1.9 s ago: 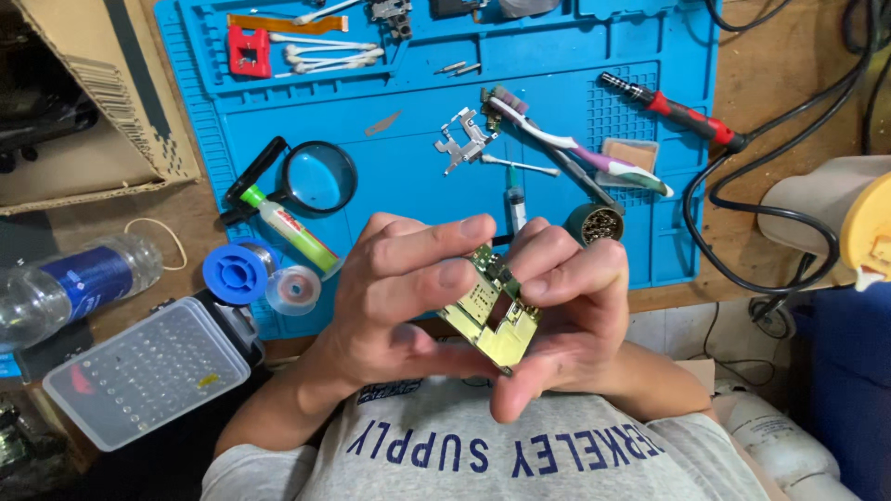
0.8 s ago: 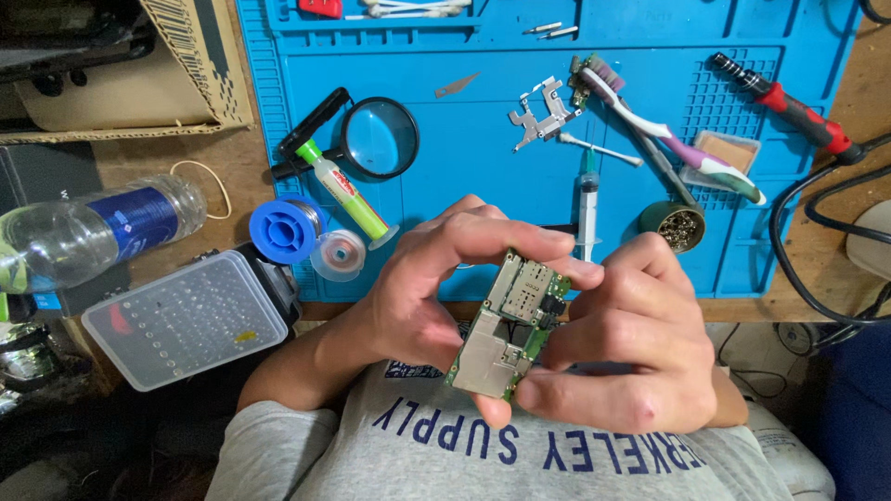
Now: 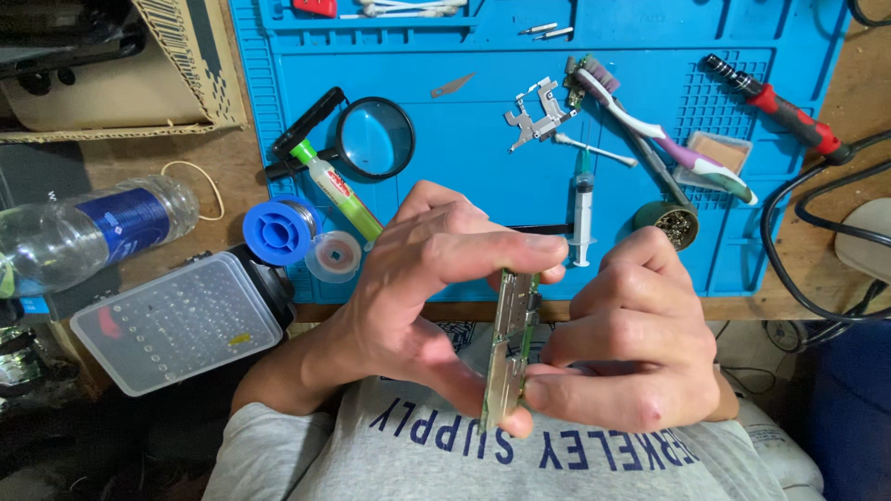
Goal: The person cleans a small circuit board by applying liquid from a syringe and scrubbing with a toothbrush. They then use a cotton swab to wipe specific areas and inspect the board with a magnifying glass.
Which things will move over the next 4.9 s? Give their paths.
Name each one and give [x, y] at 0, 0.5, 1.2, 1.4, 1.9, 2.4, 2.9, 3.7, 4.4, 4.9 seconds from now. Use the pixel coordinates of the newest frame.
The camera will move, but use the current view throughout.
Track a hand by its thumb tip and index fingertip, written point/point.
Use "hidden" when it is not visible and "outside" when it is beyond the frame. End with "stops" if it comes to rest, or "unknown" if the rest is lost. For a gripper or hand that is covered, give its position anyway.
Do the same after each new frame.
small green circuit board with metal shields: [510, 348] [514, 352] [503, 323] [500, 323] [494, 322] [474, 367] [480, 368] [502, 373] [506, 356] [405, 364]
left hand: [525, 433]/[547, 257] [513, 416]/[555, 252] [505, 418]/[533, 248] [510, 413]/[517, 252] [502, 407]/[515, 251] [537, 368]/[427, 359] [536, 340]/[437, 388] [540, 365]/[485, 433] [516, 365]/[491, 394] [421, 389]/[338, 349]
right hand: [543, 374]/[529, 384] [531, 368]/[527, 387] [558, 371]/[535, 371] [566, 372]/[538, 368] [510, 376]/[517, 363] [547, 354]/[525, 328] [551, 319]/[527, 330] [549, 307]/[519, 321] [526, 304]/[517, 305] [395, 208]/[417, 139]

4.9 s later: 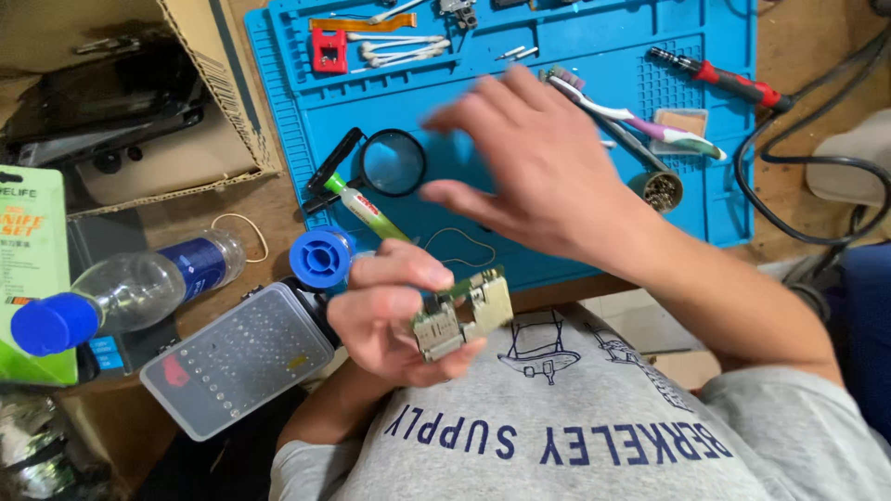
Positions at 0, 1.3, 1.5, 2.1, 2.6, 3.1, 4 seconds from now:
small green circuit board with metal shields: [462, 313] [495, 188] [500, 184] [504, 219] [509, 264] [510, 258] [485, 204]
black magnifying glass: [391, 163] [604, 234] [677, 162] [597, 380] [653, 404] [639, 401] [552, 268]
left hand: [479, 339]/[408, 302] [514, 221]/[461, 171] [515, 215]/[463, 168] [517, 259]/[453, 194] [524, 308]/[468, 230] [524, 305]/[469, 217] [501, 240]/[438, 186]
right hand: [425, 199]/[435, 139] [650, 259]/[603, 234] [728, 199]/[687, 143] [691, 365]/[697, 277] [703, 387]/[700, 313] [704, 372]/[696, 316] [647, 273]/[661, 202]

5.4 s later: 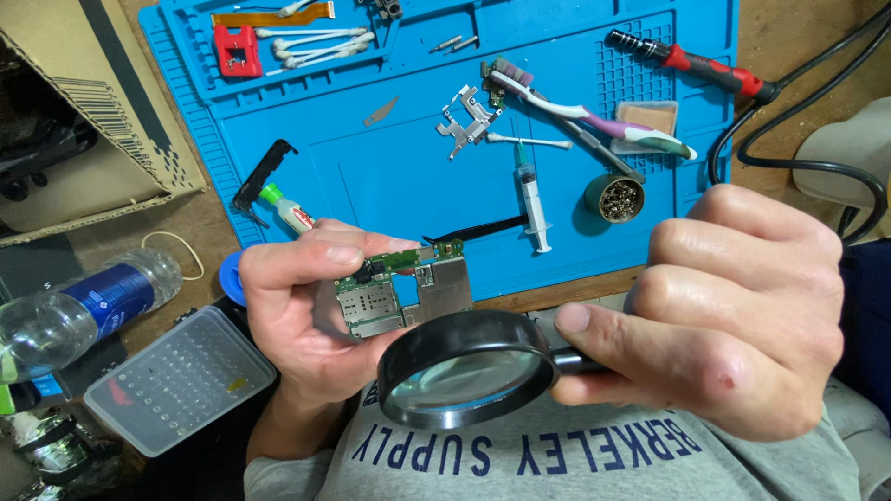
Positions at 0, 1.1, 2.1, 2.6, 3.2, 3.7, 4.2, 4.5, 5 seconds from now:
small green circuit board with metal shields: [404, 289] [414, 282] [363, 304] [389, 234] [404, 319] [400, 326] [395, 322] [391, 320] [374, 316]
black magnifying glass: [468, 370] [473, 359] [452, 328] [459, 371] [469, 422] [464, 410] [464, 413] [463, 410] [458, 407]
left hand: [417, 334]/[339, 260] [411, 282]/[386, 271] [385, 304]/[359, 289] [384, 239]/[359, 222] [404, 313]/[368, 293] [395, 320]/[357, 302] [396, 320]/[355, 304] [400, 318]/[357, 308] [394, 312]/[343, 305]
right hand: [554, 381]/[577, 300] [556, 376]/[581, 291] [530, 346]/[550, 275] unknown

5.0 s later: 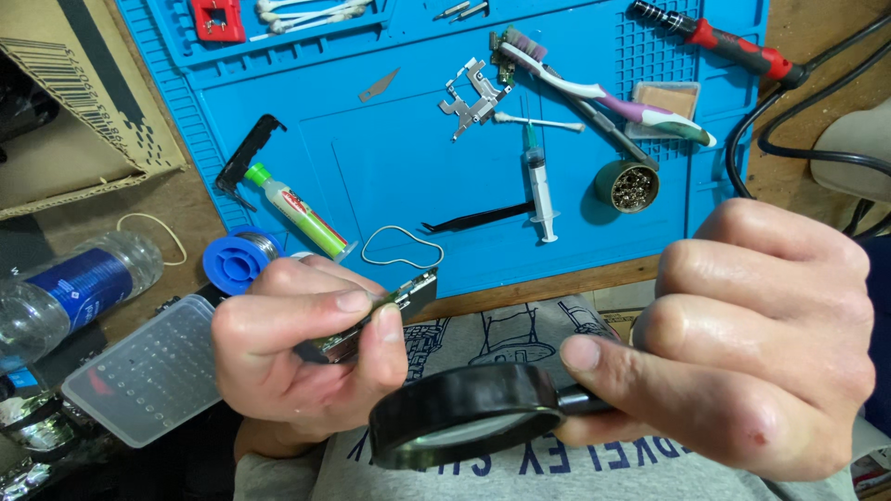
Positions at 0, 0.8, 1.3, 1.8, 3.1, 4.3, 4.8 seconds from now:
small green circuit board with metal shields: [373, 315] [379, 297] [383, 279] [398, 275] [386, 275] [383, 258] [386, 248]
black magnifying glass: [466, 416] [462, 413] [465, 422] [468, 416] [460, 399] [444, 327] [446, 328]
left hand: [395, 309]/[339, 304] [370, 284]/[335, 269] [382, 268]/[344, 255] [394, 274]/[358, 266] [365, 258]/[372, 241] [224, 265]/[369, 225] [234, 243]/[373, 220]
right hand: [563, 430]/[583, 341] [558, 424]/[572, 336] [557, 428]/[578, 343] [565, 420]/[583, 338] [551, 406]/[578, 329] [525, 345]/[546, 274] [529, 348]/[550, 274]

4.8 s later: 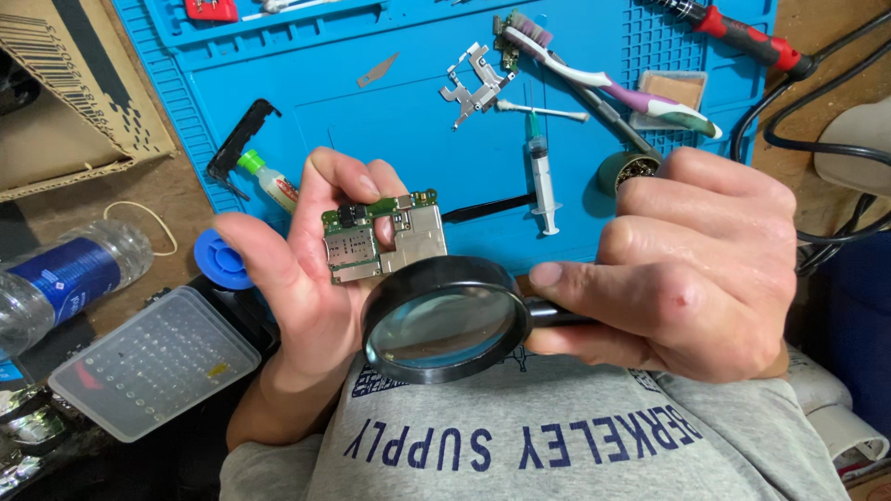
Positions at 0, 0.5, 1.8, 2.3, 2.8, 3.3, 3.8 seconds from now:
small green circuit board with metal shields: [384, 237] [401, 224] [416, 221] [423, 224] [417, 225] [421, 206] [423, 215]
black magnifying glass: [447, 320] [447, 309] [444, 310] [449, 301] [445, 300] [717, 83] [773, 24]
left hand: [223, 229]/[370, 207] [324, 184]/[370, 207] [333, 205]/[376, 216] [338, 223]/[378, 228] [333, 242]/[372, 237] [390, 230]/[364, 188] [394, 233]/[384, 194]
right hand: [534, 342]/[556, 265] [530, 332]/[551, 259] [529, 334]/[554, 266] [530, 327]/[558, 261] [528, 323]/[555, 260] [817, 157]/[764, 161] outside

